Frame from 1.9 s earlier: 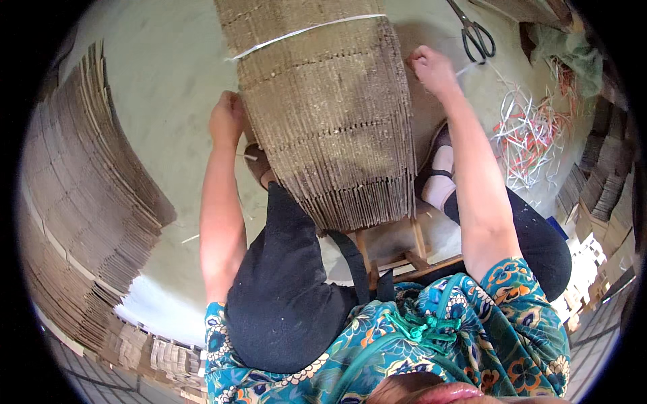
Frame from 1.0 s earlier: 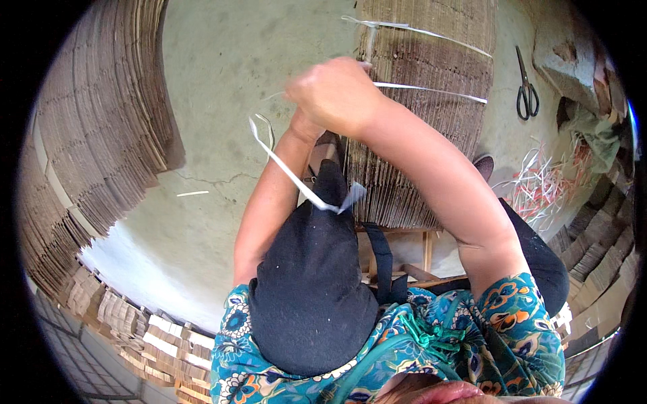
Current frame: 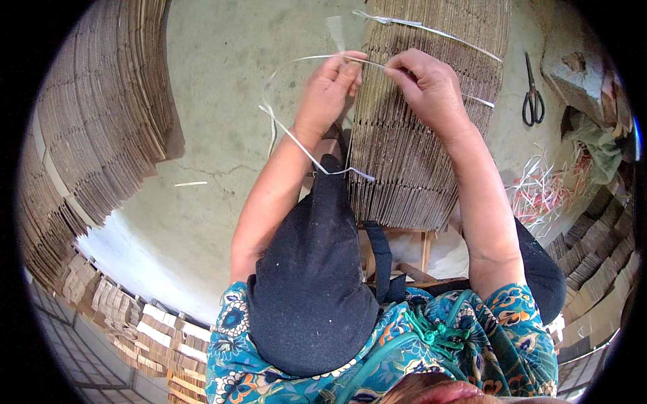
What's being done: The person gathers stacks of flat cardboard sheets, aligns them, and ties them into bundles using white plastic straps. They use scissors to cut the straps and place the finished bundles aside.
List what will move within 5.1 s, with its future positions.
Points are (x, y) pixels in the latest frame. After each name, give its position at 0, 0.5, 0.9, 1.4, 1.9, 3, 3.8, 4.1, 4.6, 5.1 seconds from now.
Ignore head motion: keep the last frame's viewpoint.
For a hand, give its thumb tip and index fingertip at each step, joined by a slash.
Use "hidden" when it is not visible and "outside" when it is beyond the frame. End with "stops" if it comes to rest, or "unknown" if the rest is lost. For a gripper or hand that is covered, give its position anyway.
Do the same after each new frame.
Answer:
white plastic strap: (372, 64) (371, 70) (365, 67) (376, 73) (378, 72) (364, 69) (374, 68) (381, 73) (358, 67) (361, 71)
left hand: (354, 61)/(366, 60) (367, 76)/(373, 63) (361, 68)/(367, 67) (364, 74)/(376, 70) (363, 72)/(368, 66) (347, 54)/(350, 58) (369, 64)/(372, 62) (366, 64)/(364, 73) (350, 72)/(348, 70) (349, 71)/(344, 70)
right hand: (391, 72)/(393, 67) (381, 72)/(381, 70) (368, 70)/(368, 60) (394, 74)/(397, 70) (393, 58)/(391, 58) (366, 70)/(380, 77) (366, 42)/(366, 41) (403, 75)/(400, 64) (369, 62)/(368, 64) (369, 71)/(370, 71)

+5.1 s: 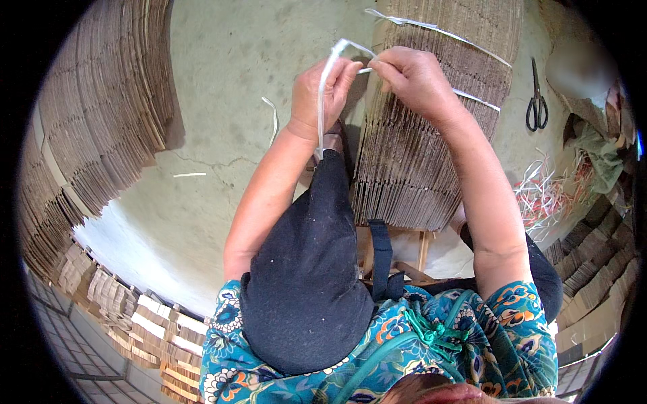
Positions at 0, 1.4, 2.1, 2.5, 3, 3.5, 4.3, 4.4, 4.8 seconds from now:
black-handled scissors: (536, 100) (536, 100) (533, 96) (530, 98) (535, 89) (451, 88) (522, 90) (511, 98) (498, 94)
white plastic strap: (368, 69) (388, 74) (426, 85) (425, 87) (407, 82) (393, 78) (425, 83) stops
short white strap offcut: hidden hidden hidden hidden hidden hidden (304, 88) (346, 78) (522, 107)
left hand: (356, 68)/(350, 67) (364, 75)/(361, 73) (373, 83)/(377, 65) (371, 77)/(380, 61) (327, 43)/(341, 47) (308, 35)/(326, 38) (297, 30)/(312, 31) (330, 29)/(341, 26) (530, 90)/(538, 90)
right hand: (376, 69)/(377, 69) (401, 78)/(411, 78) (527, 110)/(537, 106) (524, 114)/(533, 109) (526, 91)/(524, 85) (462, 130)/(460, 63) (515, 95)/(528, 87) (507, 107)/(520, 96) (526, 142)/(505, 83)

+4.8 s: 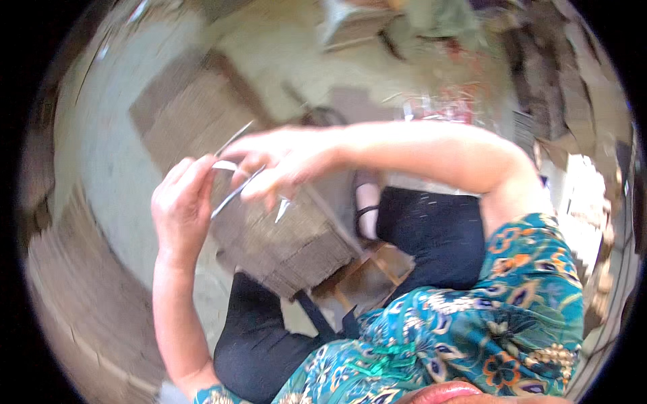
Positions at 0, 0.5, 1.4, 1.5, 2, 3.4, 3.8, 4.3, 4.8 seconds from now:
strapped cardboard bundle: (248, 182) (248, 182) (231, 185) (228, 184) (237, 175) outside outside (473, 269) (445, 281)
white plastic strap: (237, 193) (237, 193) (238, 193) (242, 199) (246, 185) outside outside (431, 269) (470, 279)
short white strap offcut: (231, 177) (490, 65) hidden hidden hidden hidden hidden hidden hidden
left hand: (213, 170)/(216, 160) (262, 159)/(265, 134) (223, 224)/(203, 218) (225, 228)/(205, 224) (226, 230)/(206, 219) outside/(85, 386) unknown
right hand: (250, 196)/(229, 163) (490, 75)/(487, 71) (280, 139)/(289, 146) (276, 140)/(289, 150) (291, 118)/(287, 132) unknown

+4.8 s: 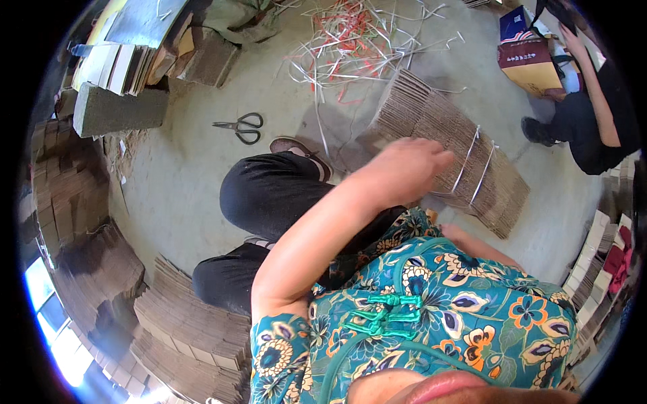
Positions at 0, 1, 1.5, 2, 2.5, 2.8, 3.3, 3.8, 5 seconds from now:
long white plastic strap: hidden (356, 89) (394, 80) (297, 97) (184, 139) (168, 179) (193, 214) stops
long white plastic strap: hidden hidden hidden hidden hidden hidden (319, 84) (273, 119) (252, 163)
left hand: (429, 176)/(450, 156) (362, 276)/(363, 269) (399, 265)/(398, 276) (278, 229)/(272, 216) (154, 192)/(162, 191) (147, 264)/(151, 263) (204, 219)/(192, 209) (255, 160)/(245, 142) (226, 248)/(212, 243)
right hand: (437, 234)/(430, 235) (355, 98)/(359, 93) (395, 86)/(401, 86) (263, 127)/(265, 125) (197, 84)/(201, 83) (221, 47)/(229, 44) (312, 45)/(317, 36) (267, 148)/(270, 145) (320, 61)/(318, 50)

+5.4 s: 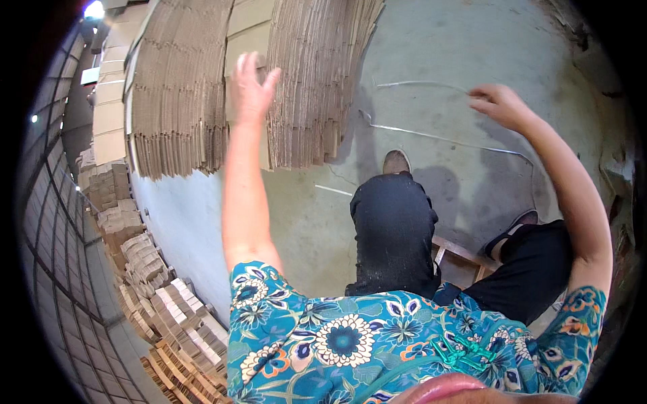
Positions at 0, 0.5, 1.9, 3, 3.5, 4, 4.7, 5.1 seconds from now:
stack of loose cardboard sheets: (303, 81) (294, 95) (295, 94) (421, 15) (458, 35) (478, 113) (463, 122) (466, 119)
left hand: (278, 70)/(254, 52) (253, 51)/(234, 44) (240, 58)/(234, 54) outside outside (414, 42)/(411, 38) (425, 115)/(418, 110) (427, 125)/(415, 114)
right hand: (472, 103)/(473, 97) (329, 77)/(335, 81) (335, 55)/(340, 69) unknown

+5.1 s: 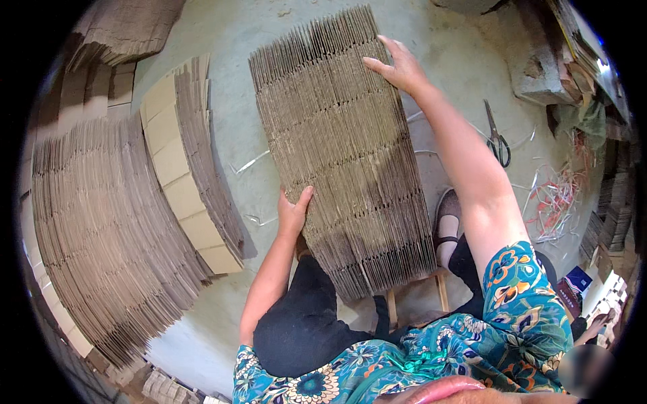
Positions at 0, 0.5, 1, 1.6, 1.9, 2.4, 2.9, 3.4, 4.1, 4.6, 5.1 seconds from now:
right hand: (366, 62)/(381, 35) (370, 48)/(382, 37) (381, 39)/(380, 32) (371, 40)/(377, 35) (360, 43)/(370, 38) (357, 44)/(366, 39) (355, 44)/(359, 39) (340, 48)/(356, 41) (335, 51)/(350, 44) (319, 52)/(344, 44) (323, 50)/(340, 38)

